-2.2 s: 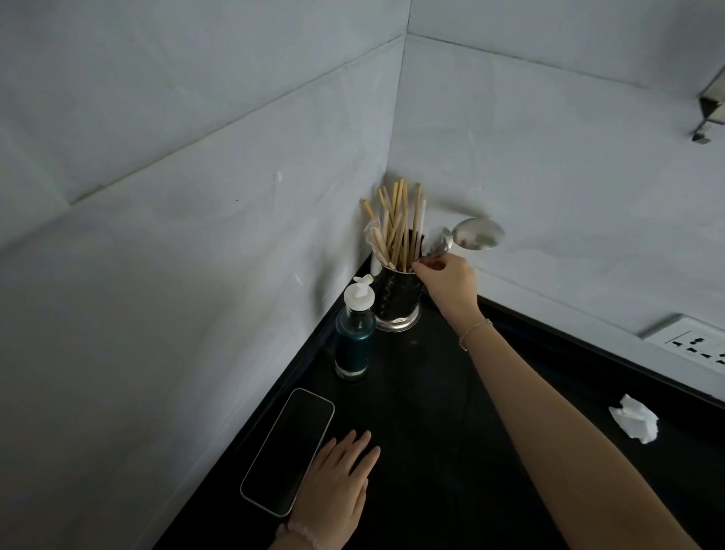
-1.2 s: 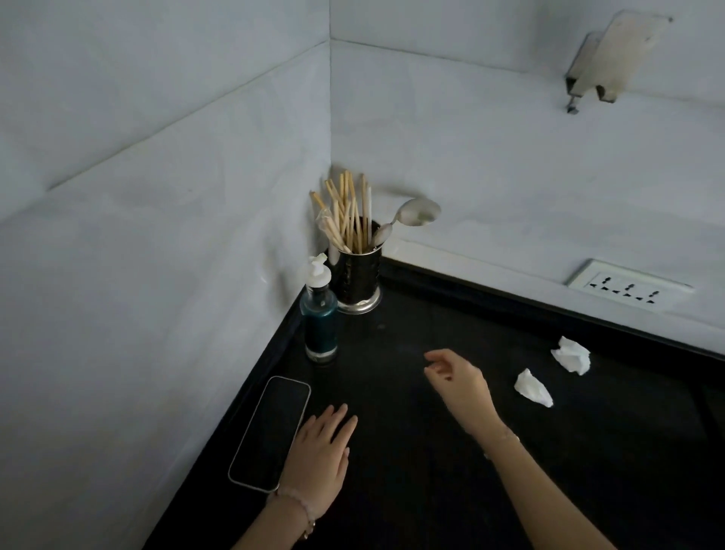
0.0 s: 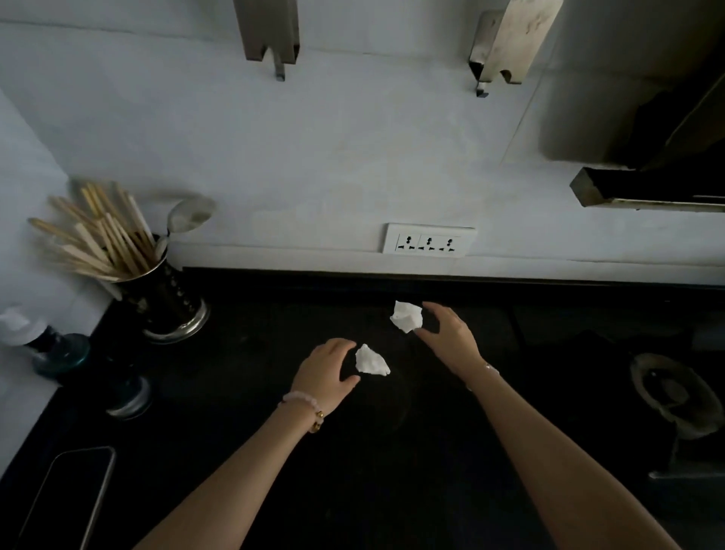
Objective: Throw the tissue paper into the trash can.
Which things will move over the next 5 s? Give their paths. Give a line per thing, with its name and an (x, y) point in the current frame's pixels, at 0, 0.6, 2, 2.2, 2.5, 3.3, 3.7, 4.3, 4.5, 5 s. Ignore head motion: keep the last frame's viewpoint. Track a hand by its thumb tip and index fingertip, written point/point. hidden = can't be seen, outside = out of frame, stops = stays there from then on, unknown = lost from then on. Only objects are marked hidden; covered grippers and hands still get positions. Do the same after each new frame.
crumpled white tissue: (372, 361) (369, 369) outside outside outside hidden hidden hidden hidden hidden
left hand: (359, 372)/(354, 335) (362, 363)/(365, 350) outside outside outside unknown
right hand: (416, 331)/(424, 304) (420, 326)/(414, 317) outside unknown

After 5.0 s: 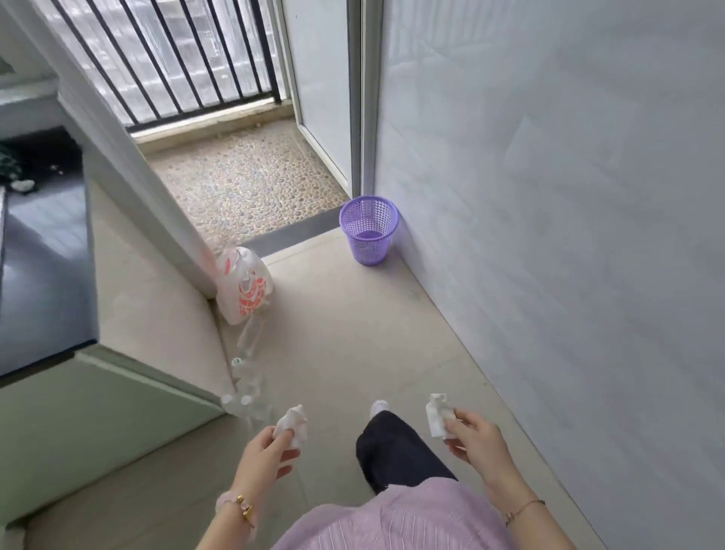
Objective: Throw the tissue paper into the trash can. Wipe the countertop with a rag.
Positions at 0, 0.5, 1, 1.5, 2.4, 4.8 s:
crumpled white tissue: (439, 415) (419, 231) (382, 146) (383, 187) (368, 163) hidden
crumpled white tissue: (292, 425) (320, 228) (335, 134) (349, 180) (355, 142) hidden
left hand: (292, 431)/(298, 438) (318, 247)/(324, 249) (335, 148)/(336, 158) (349, 193)/(351, 198) (312, 183)/(314, 180) unknown
right hand: (444, 413)/(438, 413) (424, 243)/(419, 242) (387, 161)/(383, 159) (386, 197)/(384, 198) (410, 188)/(405, 189) unknown

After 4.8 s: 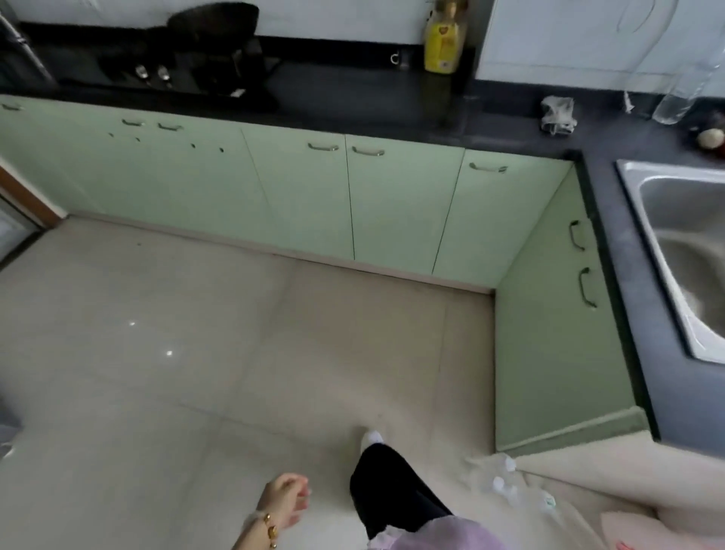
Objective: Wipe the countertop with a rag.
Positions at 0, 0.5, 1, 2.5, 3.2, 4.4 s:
gray rag: (557, 115) (557, 115) (557, 115) (558, 110) (485, 113) (465, 112)

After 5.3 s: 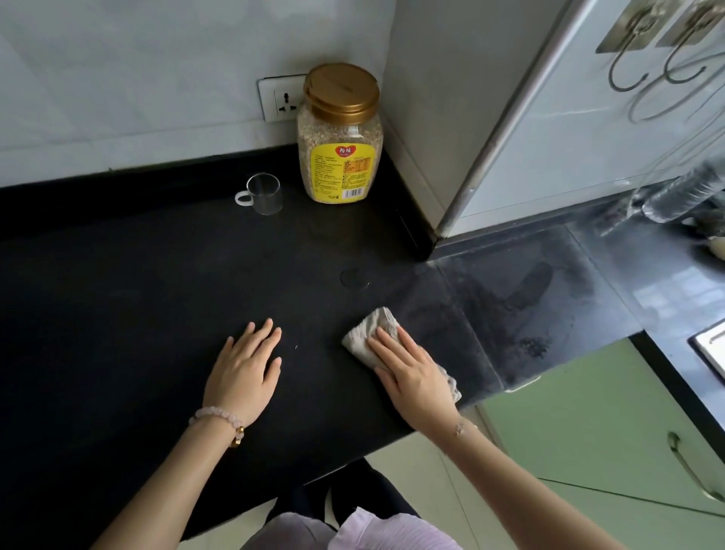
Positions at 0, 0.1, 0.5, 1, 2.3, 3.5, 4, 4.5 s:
gray rag: (389, 349) (404, 363) (388, 333) (399, 291) (382, 309) (402, 306) (472, 330) (563, 287)
left hand: (278, 358)/(278, 328) (278, 358)/(278, 327) (276, 356)/(279, 328) (247, 355)/(247, 328) (243, 355)/(245, 329) (240, 356)/(241, 328) (296, 363)/(300, 343) (414, 346)/(398, 344)
right hand: (378, 361)/(372, 344) (401, 383)/(391, 359) (373, 343)/(371, 325) (390, 291)/(391, 269) (380, 316)/(373, 295) (387, 312)/(392, 287) (474, 331)/(471, 316) (571, 273)/(559, 269)

